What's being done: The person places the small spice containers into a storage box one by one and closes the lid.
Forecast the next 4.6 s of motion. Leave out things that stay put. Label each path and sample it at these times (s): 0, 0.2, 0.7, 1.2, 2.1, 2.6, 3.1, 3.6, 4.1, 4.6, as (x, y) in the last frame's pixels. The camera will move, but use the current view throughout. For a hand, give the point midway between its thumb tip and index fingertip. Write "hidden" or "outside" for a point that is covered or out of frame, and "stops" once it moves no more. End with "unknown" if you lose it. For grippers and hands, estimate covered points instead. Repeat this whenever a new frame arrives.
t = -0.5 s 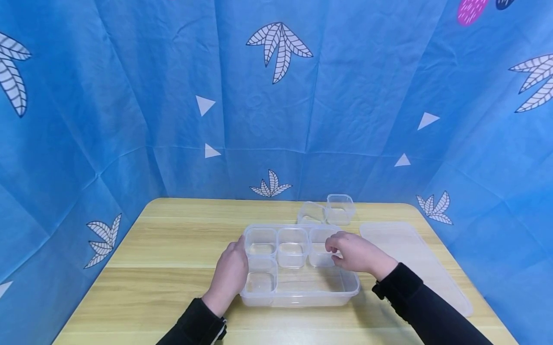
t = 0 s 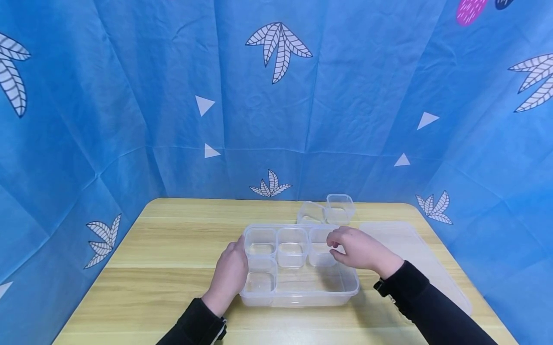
right hand: (325, 251) (326, 247) (331, 231) (331, 214) (328, 210) (329, 215) (335, 217) (336, 218) (339, 214) (341, 213)

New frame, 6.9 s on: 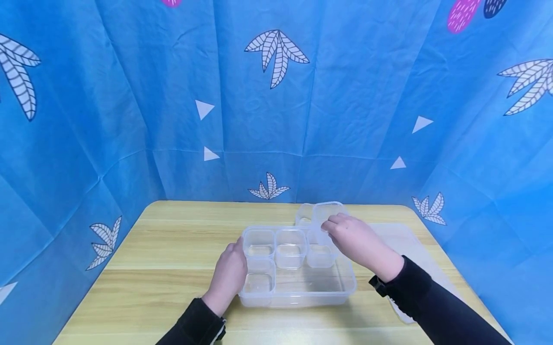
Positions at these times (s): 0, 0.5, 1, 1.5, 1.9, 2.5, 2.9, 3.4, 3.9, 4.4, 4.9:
small clear plastic container: (328, 221) (319, 232) (311, 243) (303, 253) (299, 260) (293, 268) (292, 270) stops
right hand: (321, 233) (310, 246) (301, 258) (294, 268) (291, 274) (288, 280) (285, 284) (284, 287) (283, 288) stops

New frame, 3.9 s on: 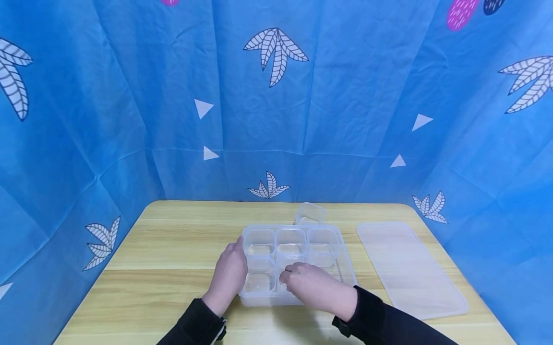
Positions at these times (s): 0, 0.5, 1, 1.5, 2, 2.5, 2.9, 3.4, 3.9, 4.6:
right hand: (283, 288) (283, 290) (281, 291) (280, 292) (282, 289) (286, 282) (290, 273) (295, 250) (305, 225) (299, 218)

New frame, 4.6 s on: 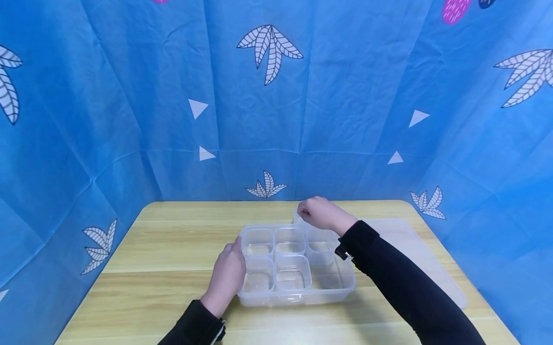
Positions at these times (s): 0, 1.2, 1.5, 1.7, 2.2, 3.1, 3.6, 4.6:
small clear plastic container: (307, 216) (307, 216) (307, 216) (306, 215) (306, 217) (307, 216) (309, 213) (314, 204)
right hand: (297, 217) (295, 220) (291, 221) (292, 222) (294, 219) (295, 217) (298, 214) (305, 206)

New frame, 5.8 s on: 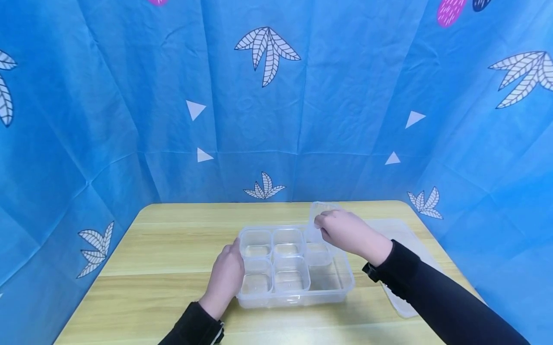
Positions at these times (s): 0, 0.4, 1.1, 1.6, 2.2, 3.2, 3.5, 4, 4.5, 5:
small clear plastic container: (323, 221) (327, 229) (329, 247) (329, 258) (329, 266) (328, 271) stops
right hand: (320, 229) (324, 240) (324, 259) (325, 271) (323, 278) (325, 287) (325, 286) (322, 287) stops

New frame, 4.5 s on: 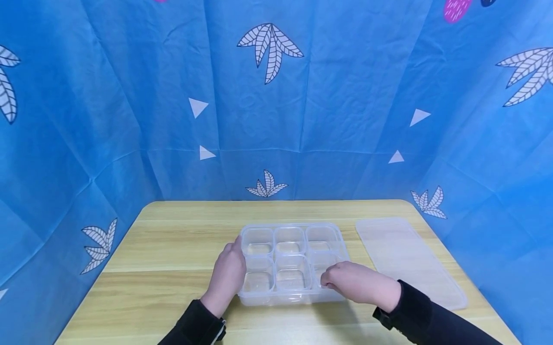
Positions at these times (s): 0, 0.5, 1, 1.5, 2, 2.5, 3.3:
right hand: (324, 290) (324, 290) (327, 288) (324, 284) (339, 269) (359, 247) (391, 236)

